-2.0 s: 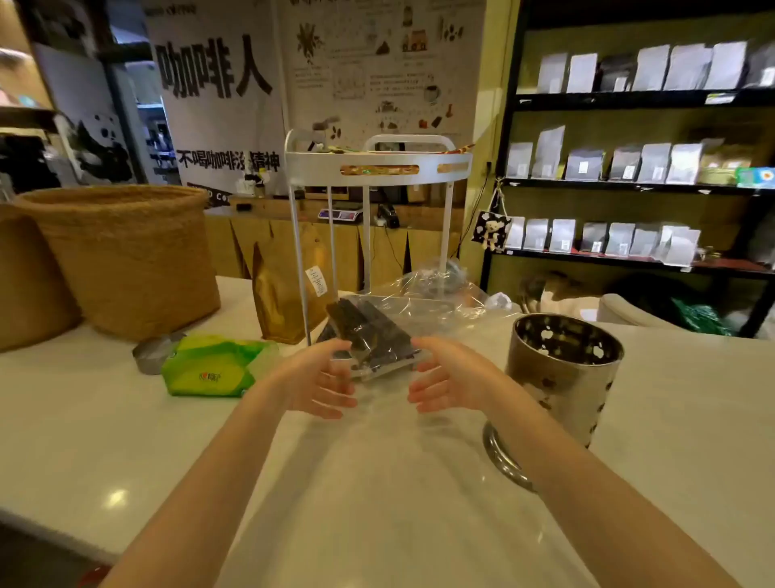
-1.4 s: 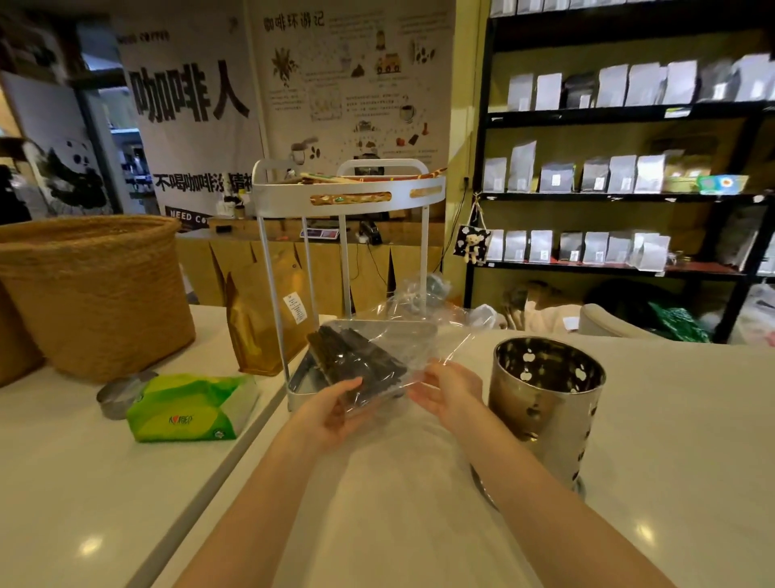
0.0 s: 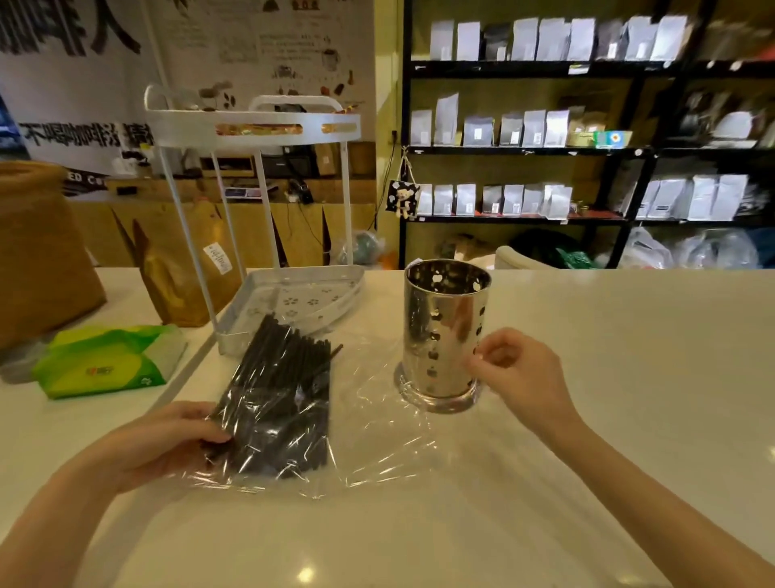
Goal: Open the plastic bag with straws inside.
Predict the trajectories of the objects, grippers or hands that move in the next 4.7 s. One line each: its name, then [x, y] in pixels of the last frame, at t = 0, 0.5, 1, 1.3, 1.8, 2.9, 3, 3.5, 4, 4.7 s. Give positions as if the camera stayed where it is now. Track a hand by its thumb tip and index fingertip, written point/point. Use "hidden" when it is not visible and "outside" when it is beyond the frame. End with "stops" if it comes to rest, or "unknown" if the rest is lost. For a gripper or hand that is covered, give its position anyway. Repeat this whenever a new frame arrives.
clear plastic bag: [321, 418] [334, 410] [407, 398] [403, 400] [377, 408] [397, 401] [398, 402] [401, 401] [368, 425] [381, 416]
bundle of black straws: [276, 406] [290, 398] [376, 388] [375, 395] stops
perforated metal container: [443, 336] [445, 335] [532, 334] [534, 332] stops
left hand: [230, 454]/[249, 441] [264, 431]/[272, 411] [341, 411]/[342, 396] [340, 409]/[332, 406] [294, 376]/[295, 408] [305, 391]/[308, 383] [306, 391]/[308, 382] [300, 397]/[302, 388] [326, 381]/[332, 369] [356, 395]/[365, 378]
right hand: [463, 359]/[473, 351] [428, 333]/[470, 288] [519, 330]/[560, 291] [524, 332]/[570, 284] [378, 375]/[372, 344] [298, 403]/[303, 400] [298, 400]/[307, 399] [299, 392]/[300, 398] [322, 386]/[320, 391] [355, 387]/[350, 386]

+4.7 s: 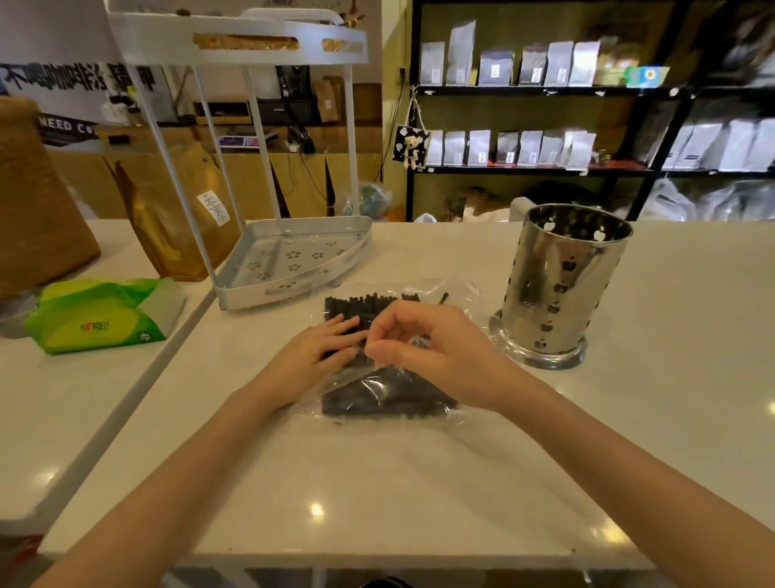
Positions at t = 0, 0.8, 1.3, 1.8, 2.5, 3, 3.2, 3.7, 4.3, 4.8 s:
clear plastic bag: [394, 376] [419, 366] [426, 370] [426, 378] [423, 380] [427, 357] [424, 357] [435, 364] [456, 450] [431, 436]
left hand: [366, 353]/[374, 336] [418, 379]/[418, 340] [422, 371]/[431, 329] [420, 369]/[431, 331] [427, 327]/[434, 312] [488, 392]/[497, 324] [482, 393]/[494, 326] [484, 394]/[492, 333] [459, 353]/[465, 324] [361, 359]/[349, 315]
right hand: [366, 345]/[360, 344] [418, 360]/[409, 338] [438, 346]/[436, 342] [490, 381]/[477, 370] [511, 385]/[493, 368] [510, 355]/[482, 316] [490, 351]/[486, 348] [552, 374]/[537, 362] [558, 464]/[548, 464] [484, 342]/[515, 338]

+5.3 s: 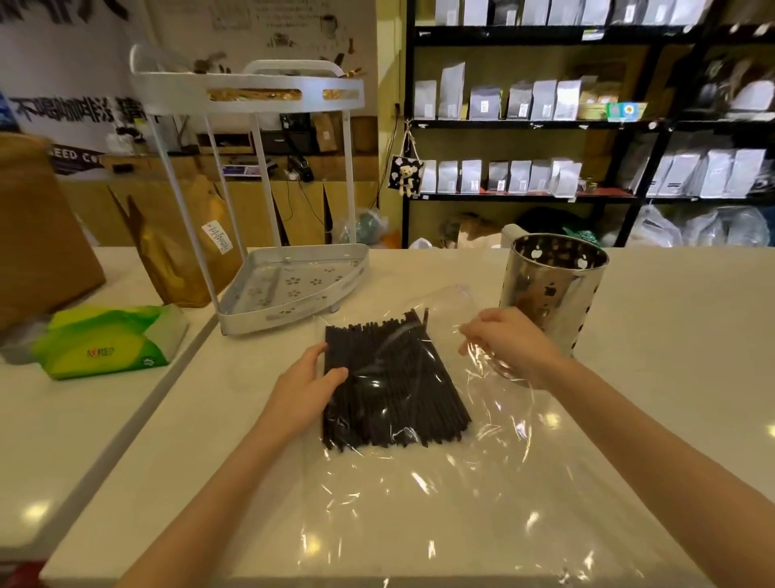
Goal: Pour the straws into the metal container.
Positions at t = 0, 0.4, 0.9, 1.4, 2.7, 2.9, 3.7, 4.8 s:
clear plastic bag: [430, 436] [464, 404] [504, 356] [509, 324] [599, 134] [596, 132] [625, 113] [656, 61]
bundle of black straws: [390, 382] [402, 367] [435, 360] [413, 324] [547, 103] [544, 107] [534, 165] [561, 208]
left hand: [347, 362]/[333, 333] [363, 360]/[368, 358] [409, 325]/[442, 361] [418, 300]/[436, 308] [554, 102]/[550, 111] [550, 112]/[546, 121] [556, 130]/[544, 120] [567, 55]/[569, 32]
right hand: [459, 326]/[458, 341] [415, 249]/[419, 253] [414, 177]/[418, 185] [489, 185]/[498, 194] [695, 29]/[698, 32] [693, 47]/[694, 49] [739, 49]/[748, 43] outside

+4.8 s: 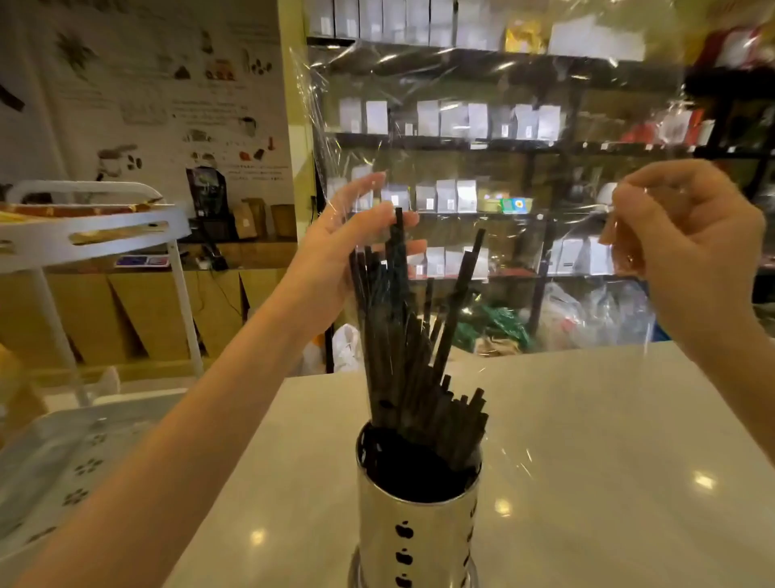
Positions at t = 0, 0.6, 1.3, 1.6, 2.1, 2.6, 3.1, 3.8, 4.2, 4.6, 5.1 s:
clear plastic bag: [490, 218] [505, 198] [488, 175] [504, 161] [510, 98] [521, 152] [523, 152] [520, 162] [518, 163] [506, 170] [481, 177]
bundle of black straws: [412, 394] [425, 439] stops
left hand: [387, 205]/[392, 175] [403, 193]/[403, 168] [385, 244]/[409, 235] [385, 193]/[413, 194] [379, 131]/[405, 137] [413, 328]/[428, 314] [392, 328]/[416, 328] [393, 324]/[424, 324] [395, 326]/[419, 314] [418, 317]/[429, 271] [447, 362]/[459, 314]
right hand: [631, 171]/[631, 174] [639, 176]/[640, 179] [619, 153]/[620, 151] [643, 120]/[641, 125] [670, 83]/[674, 88] [665, 106]/[665, 112] [671, 88]/[678, 93] [671, 85]/[676, 91] [663, 84]/[661, 93] [628, 102]/[631, 110] [584, 124]/[605, 95]

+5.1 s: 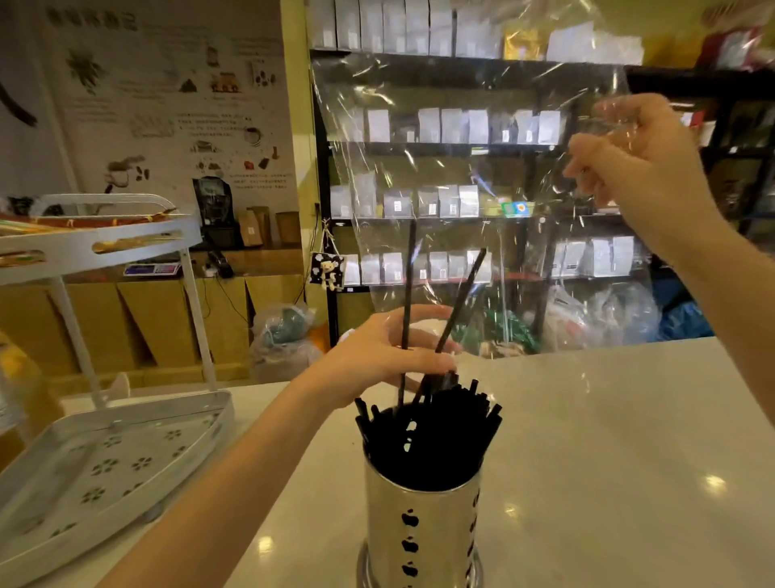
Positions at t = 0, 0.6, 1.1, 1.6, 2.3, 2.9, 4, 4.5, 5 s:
clear plastic bag: [478, 182] [465, 183] [457, 154] [396, 136] [407, 207] [444, 241] hidden hidden [250, 552]
left hand: [449, 359]/[460, 313] [437, 342]/[445, 308] [429, 280]/[436, 249] [418, 244]/[423, 223] [381, 176]/[391, 152] [400, 212]/[406, 183] unknown
right hand: [575, 131]/[594, 104] [604, 145]/[658, 77] [415, 347]/[403, 351] [395, 317]/[392, 313] [378, 385]/[386, 382] [397, 333]/[435, 348] [431, 358]/[423, 332] [440, 364]/[418, 356] [465, 425]/[445, 356]

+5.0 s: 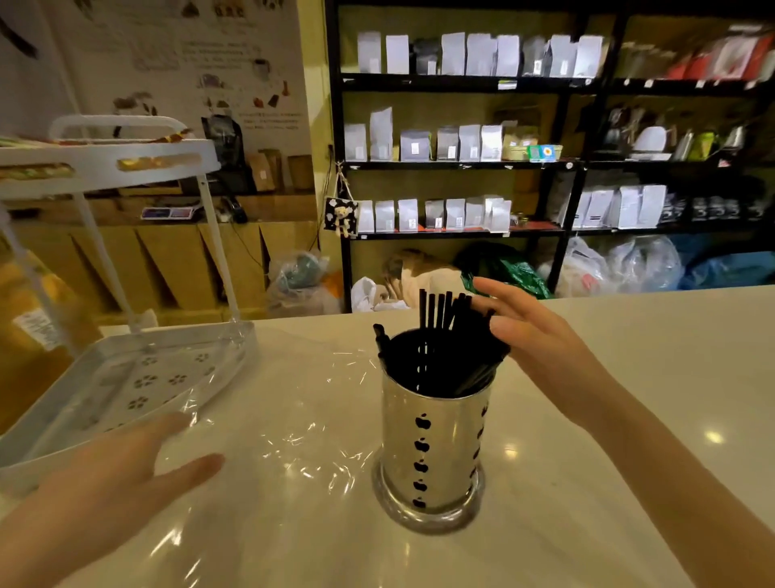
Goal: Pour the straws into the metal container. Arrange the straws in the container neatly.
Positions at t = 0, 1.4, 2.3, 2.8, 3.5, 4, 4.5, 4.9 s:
left hand: [231, 474]/[215, 418] [492, 372]/[500, 318] [460, 401]/[444, 289] [455, 409]/[417, 288] [466, 425]/[445, 327] [507, 408]/[484, 315] [470, 368]/[474, 347] [483, 397]/[475, 334]
right hand: [480, 335]/[463, 278] [426, 358]/[416, 308] [473, 299]/[446, 299] [493, 288]/[440, 301] [481, 278]/[420, 304] [458, 405]/[446, 291] [448, 369]/[440, 314] [455, 381]/[431, 315]

